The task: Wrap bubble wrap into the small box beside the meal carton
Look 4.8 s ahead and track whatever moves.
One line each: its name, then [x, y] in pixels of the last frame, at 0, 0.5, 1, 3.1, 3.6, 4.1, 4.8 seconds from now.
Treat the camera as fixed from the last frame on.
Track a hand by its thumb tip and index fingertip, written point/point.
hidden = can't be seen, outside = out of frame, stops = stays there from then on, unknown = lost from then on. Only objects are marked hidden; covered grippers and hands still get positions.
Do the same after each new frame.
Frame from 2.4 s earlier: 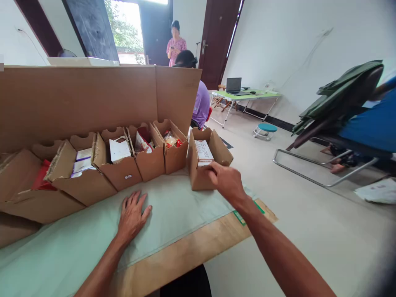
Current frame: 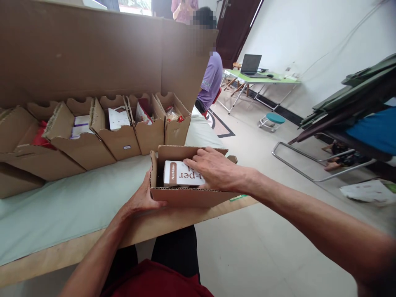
cardboard box with white meal carton: [192, 180] [195, 179] [197, 174] [197, 145] stops
bubble wrap sheet: hidden hidden hidden outside [65, 214] [114, 205] [117, 205]
right hand: [200, 184]/[189, 169] [221, 170]/[214, 157] [215, 185]/[217, 174] unknown

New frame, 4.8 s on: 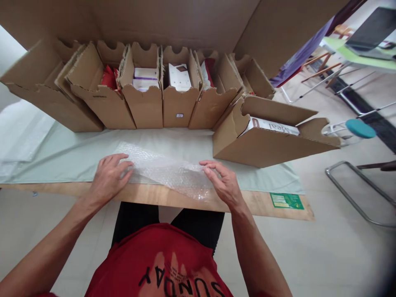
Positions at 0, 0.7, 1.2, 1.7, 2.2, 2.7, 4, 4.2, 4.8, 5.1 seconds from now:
bubble wrap sheet: [167, 172] [159, 159] [159, 157] [162, 158] [160, 160] [159, 161] [163, 158] [166, 161] [166, 165] [164, 165]
left hand: [130, 169]/[132, 165] [118, 141]/[120, 135] [124, 146]/[125, 138] [147, 170]/[148, 156] [142, 174]/[145, 162] [167, 158]/[170, 145] [139, 185]/[141, 167] [129, 179]/[132, 165] [116, 167]/[116, 169] [119, 165]/[118, 166]
right hand: [205, 167]/[202, 170] [200, 152]/[209, 140] [197, 153]/[205, 137] [174, 164]/[176, 151] [174, 167]/[175, 154] [174, 151]/[172, 140] [209, 176]/[196, 171] [210, 172]/[202, 172] [212, 170]/[211, 170] [212, 172]/[211, 165]

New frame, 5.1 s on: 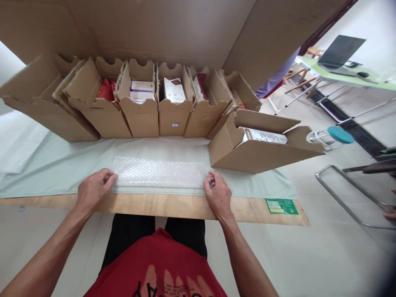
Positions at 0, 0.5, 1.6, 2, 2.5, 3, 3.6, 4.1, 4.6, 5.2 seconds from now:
bubble wrap sheet: [161, 174] [163, 175] [162, 175] [163, 174] [166, 170] [162, 164] [159, 164] [176, 190] [176, 179] [175, 176]
left hand: [115, 175]/[113, 175] [152, 180]/[152, 166] [127, 181]/[135, 176] [126, 178]/[133, 175] [126, 166]/[131, 165] [126, 162]/[133, 158] [127, 156]/[135, 152] [147, 166]/[165, 158] [162, 203]/[167, 194] [160, 200]/[162, 189]
right hand: [208, 180]/[207, 172] [208, 179]/[209, 168] [208, 189]/[198, 185] [210, 194]/[200, 191] [205, 191]/[198, 188] [198, 187]/[199, 188] [210, 196]/[201, 196] [169, 242]/[165, 244] [171, 196]/[168, 187] [176, 182]/[176, 166]

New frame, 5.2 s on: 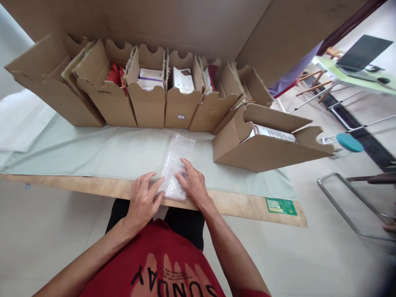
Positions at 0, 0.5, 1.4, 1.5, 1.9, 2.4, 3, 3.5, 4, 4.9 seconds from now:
cardboard box with white meal carton: [267, 142] [267, 142] [267, 142] [267, 142] [267, 142] [267, 142] [267, 142] [267, 142] [267, 142] [272, 162]
bubble wrap sheet: [178, 167] [178, 166] [175, 166] [174, 165] [174, 161] [172, 187] [332, 112] [257, 124] [249, 129] [220, 151]
left hand: [161, 189]/[164, 179] [160, 193]/[168, 186] [163, 182]/[168, 177] [164, 173]/[166, 169] [159, 168]/[155, 158] [169, 187]/[164, 161] [175, 185]/[176, 169] [175, 186]/[179, 181] [175, 187]/[179, 183] [221, 184]/[215, 158]
right hand: [178, 174]/[179, 159] [177, 200]/[175, 189] [180, 181]/[176, 174] [182, 179]/[179, 171] [178, 174]/[173, 167] [179, 188]/[182, 169] [365, 119]/[371, 116] [262, 127]/[262, 112] [278, 127]/[270, 133] [269, 185]/[279, 177]

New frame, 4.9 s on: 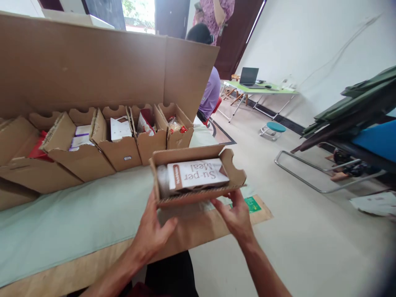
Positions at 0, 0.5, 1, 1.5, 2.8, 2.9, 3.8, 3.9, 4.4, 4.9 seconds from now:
cardboard box with white meal carton: [197, 177] [180, 186] [129, 189] [134, 187] [224, 164] [222, 154] [197, 124] stops
bubble wrap sheet: [163, 180] [142, 189] [93, 186] [95, 187] hidden hidden hidden hidden hidden hidden
cardboard box with red snack bag: [176, 127] [176, 127] [176, 127] [176, 127] [176, 127] [176, 127] [176, 127] [175, 130] [214, 182] [203, 179]
left hand: [171, 214]/[161, 188] [147, 229]/[138, 199] [106, 220]/[99, 201] [110, 230]/[102, 211] [219, 220]/[208, 184] [219, 201]/[208, 171] [191, 241]/[200, 217] [193, 251]/[200, 228] [156, 212]/[158, 193] [176, 192]/[169, 171]
right hand: [210, 196]/[217, 184] [197, 212]/[205, 201] [167, 222]/[176, 191] unknown

